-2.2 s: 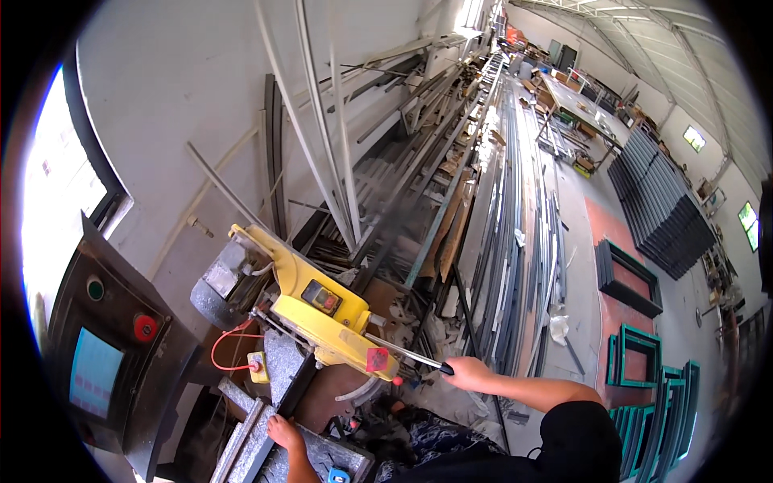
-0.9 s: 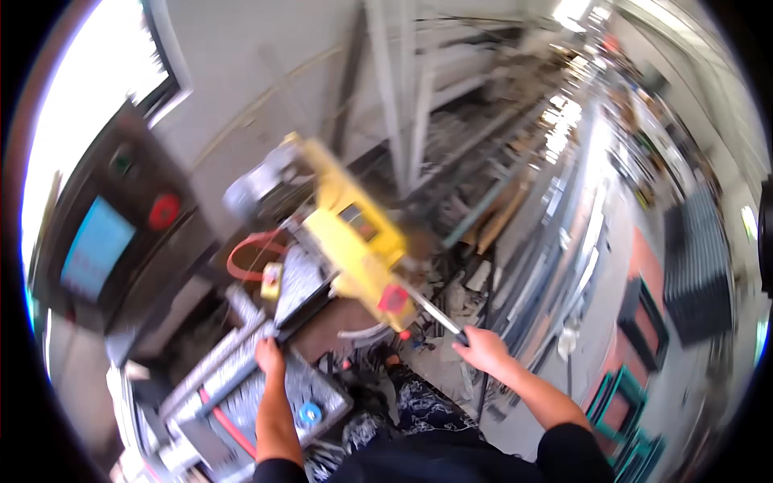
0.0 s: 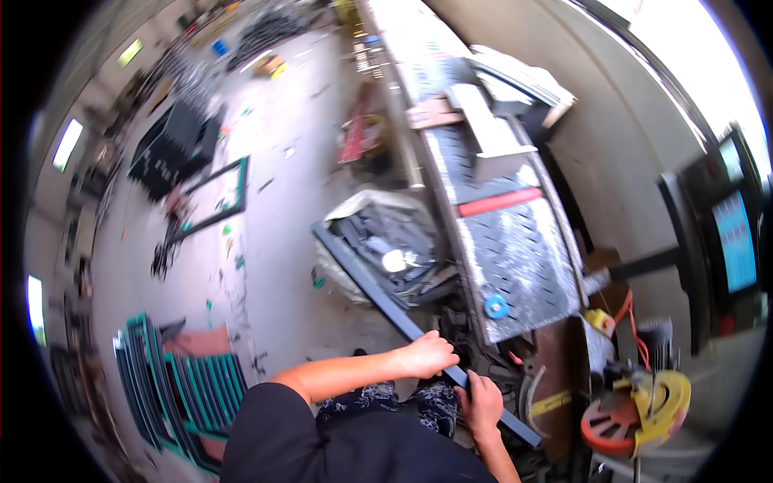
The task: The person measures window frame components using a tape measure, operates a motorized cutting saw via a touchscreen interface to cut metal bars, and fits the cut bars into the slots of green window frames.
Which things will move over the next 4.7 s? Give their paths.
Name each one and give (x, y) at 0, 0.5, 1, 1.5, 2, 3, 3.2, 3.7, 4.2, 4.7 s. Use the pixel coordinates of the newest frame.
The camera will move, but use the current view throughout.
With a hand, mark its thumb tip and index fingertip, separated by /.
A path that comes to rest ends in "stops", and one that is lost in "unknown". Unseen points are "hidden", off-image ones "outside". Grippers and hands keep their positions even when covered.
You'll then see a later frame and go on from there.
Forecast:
dark grey metal bar: (417, 337) (242, 309) (178, 355) (160, 464) (153, 400) (168, 394) (163, 388) stops
dark grey metal bar: (417, 337) (242, 309) (178, 355) (159, 321) (149, 371) (163, 381) (161, 378) (162, 381) stops
left hand: (437, 371)/(445, 364) (243, 331)/(240, 329) (172, 355)/(183, 346) (151, 475)/(156, 471) (155, 398)/(152, 401) (171, 405)/(169, 405) (167, 403)/(164, 402) stops
right hand: (454, 392)/(470, 372) (292, 350)/(301, 343) (199, 333)/(199, 325) (159, 285)/(160, 280) (145, 358)/(145, 351) (156, 368)/(160, 361) (156, 367)/(159, 361) (159, 368)/(163, 362) (157, 368)/(160, 361) (153, 337)/(158, 335)

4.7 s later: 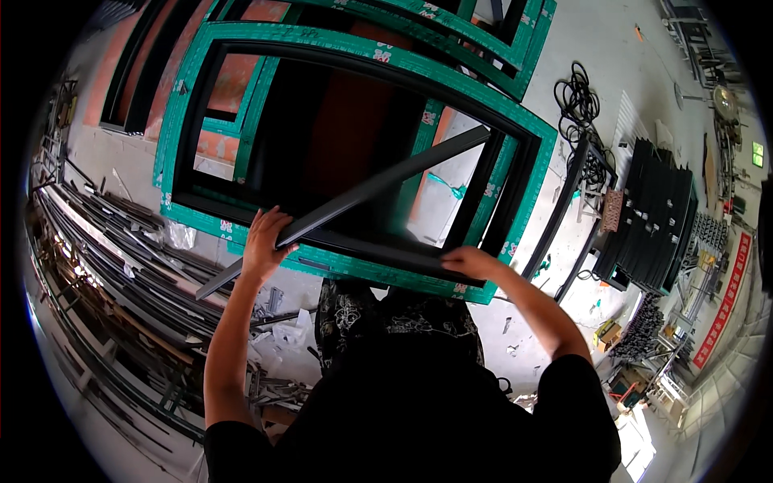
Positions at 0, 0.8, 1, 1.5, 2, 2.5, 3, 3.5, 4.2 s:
dark grey metal bar: (324, 214) (318, 244) (310, 253) (307, 248) (298, 248) (267, 241) (267, 240) (286, 228) (288, 227)
dark grey metal bar: (326, 239) (316, 239) (309, 237) (308, 234) (295, 235) (263, 228) (260, 226) (267, 212) (261, 214)
left hand: (294, 246)/(290, 217) (296, 264)/(299, 220) (290, 255)/(297, 222) (290, 255)/(296, 222) (294, 252)/(298, 226) (306, 233)/(306, 222) (304, 243)/(303, 218) (310, 249)/(310, 220) (311, 241)/(307, 219)
right hand: (444, 267)/(442, 262) (455, 287)/(456, 272) (457, 287)/(462, 270) (458, 285)/(461, 271) (454, 291)/(455, 275) (208, 224)/(213, 193) (209, 224)/(215, 194) (197, 204)/(209, 183) (185, 191)/(192, 190)

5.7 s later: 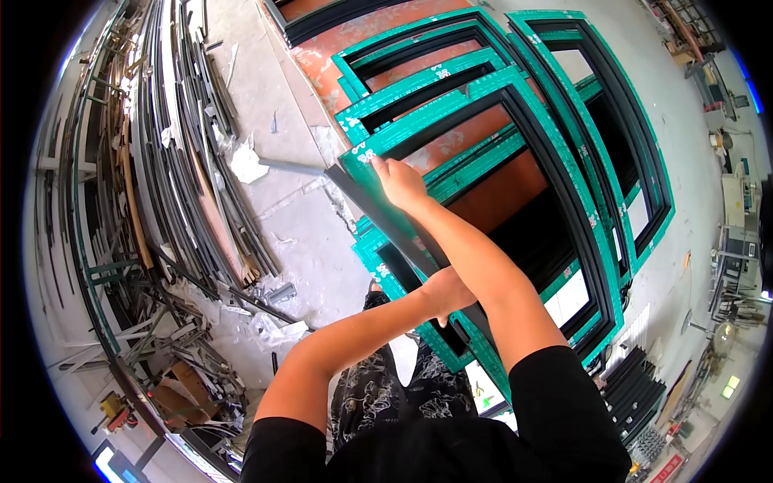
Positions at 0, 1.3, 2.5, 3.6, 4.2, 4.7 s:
dark grey metal bar: (435, 273) (704, 211) (577, 246) (577, 241) (578, 243) (580, 248)
dark grey metal bar: (444, 261) (445, 304) stops
left hand: (450, 321)/(485, 290) (717, 209)/(703, 202) (575, 246)/(588, 245) (558, 228)/(594, 208) (559, 230)/(591, 202) (575, 257)/(605, 235)
right hand: (374, 159)/(384, 177) (582, 331)/(584, 322) (608, 317)/(601, 312) (592, 282)/(586, 276) (597, 302)/(591, 297) (593, 299)/(588, 297)

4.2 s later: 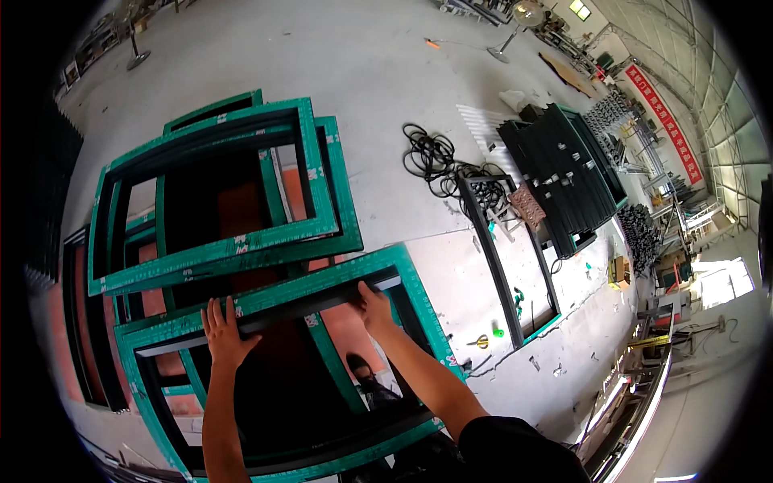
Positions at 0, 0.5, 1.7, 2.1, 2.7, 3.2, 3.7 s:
dark grey metal bar: (272, 316) (277, 316) (277, 350) (287, 391) outside outside hidden
dark grey metal bar: (324, 449) (324, 449) (324, 449) (324, 449) (318, 446) (305, 441) (228, 442)
left hand: (255, 336)/(227, 296) (288, 322)/(266, 281) (312, 303)/(291, 285) (360, 379)/(336, 367) outside outside unknown
right hand: (362, 282)/(357, 284) (358, 287)/(356, 289) (390, 323)/(384, 327) (435, 334)/(424, 341) (351, 429)/(361, 423) (359, 436)/(363, 424) (329, 439)/(325, 426)

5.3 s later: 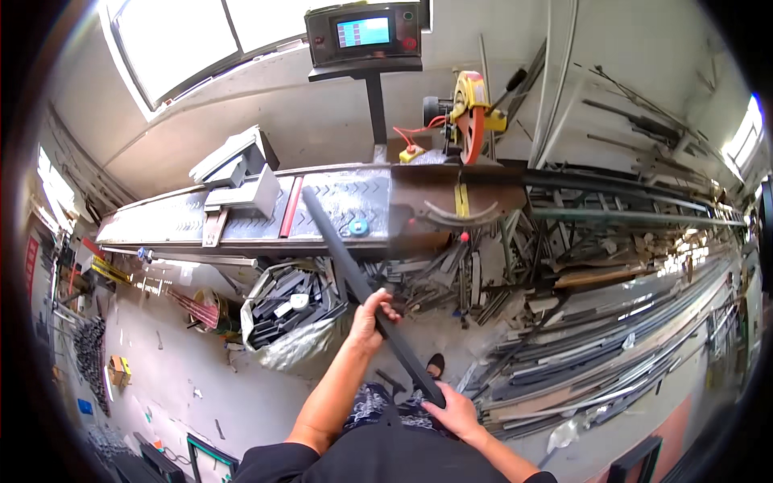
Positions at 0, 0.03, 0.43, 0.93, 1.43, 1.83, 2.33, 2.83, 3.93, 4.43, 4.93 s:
dark grey metal bar: (379, 316) (384, 308) (407, 251) (371, 202) (375, 197) (371, 205) stops
dark grey metal bar: (379, 316) (385, 304) (404, 234) (361, 183) (375, 174) (371, 178) (368, 175) stops
left hand: (385, 295)/(391, 300) (383, 281)/(389, 290) (421, 264)/(414, 227) (374, 211)/(373, 204) stops
right hand: (423, 406)/(437, 391) (433, 399)/(445, 387) (463, 297)/(481, 295) (405, 212)/(416, 205) (485, 201)/(485, 196) (456, 198)/(467, 193) (393, 61)/(387, 46) (378, 53)/(372, 39) (373, 51)/(369, 43) (382, 52)/(377, 42) (392, 54)/(386, 45)

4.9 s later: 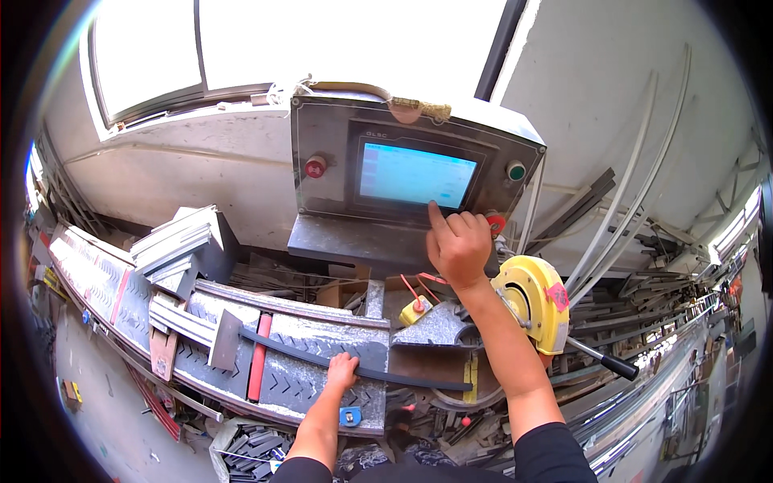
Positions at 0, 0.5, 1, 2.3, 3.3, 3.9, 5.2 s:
yellow chop saw head with lever handle: (534, 304) (534, 304) (534, 304) (524, 336) (492, 355) (475, 355) (500, 358)
dark grey metal bar: (353, 369) (355, 353) (359, 348) (368, 347) (364, 347) stops
dark grey metal bar: (353, 369) (355, 353) (359, 348) (368, 347) (364, 347) stops
left hand: (357, 378)/(355, 365) (358, 361)/(355, 353) (362, 355)/(359, 345) (374, 354)/(373, 347) (370, 350)/(370, 347) (368, 350)/(366, 345) (374, 351)/(374, 350)
right hand: (439, 227)/(434, 206) (441, 228)/(439, 212) (435, 227)/(436, 214) (565, 425)/(578, 408) (507, 449)/(516, 454) (487, 445)/(493, 451) (494, 448)/(503, 448)

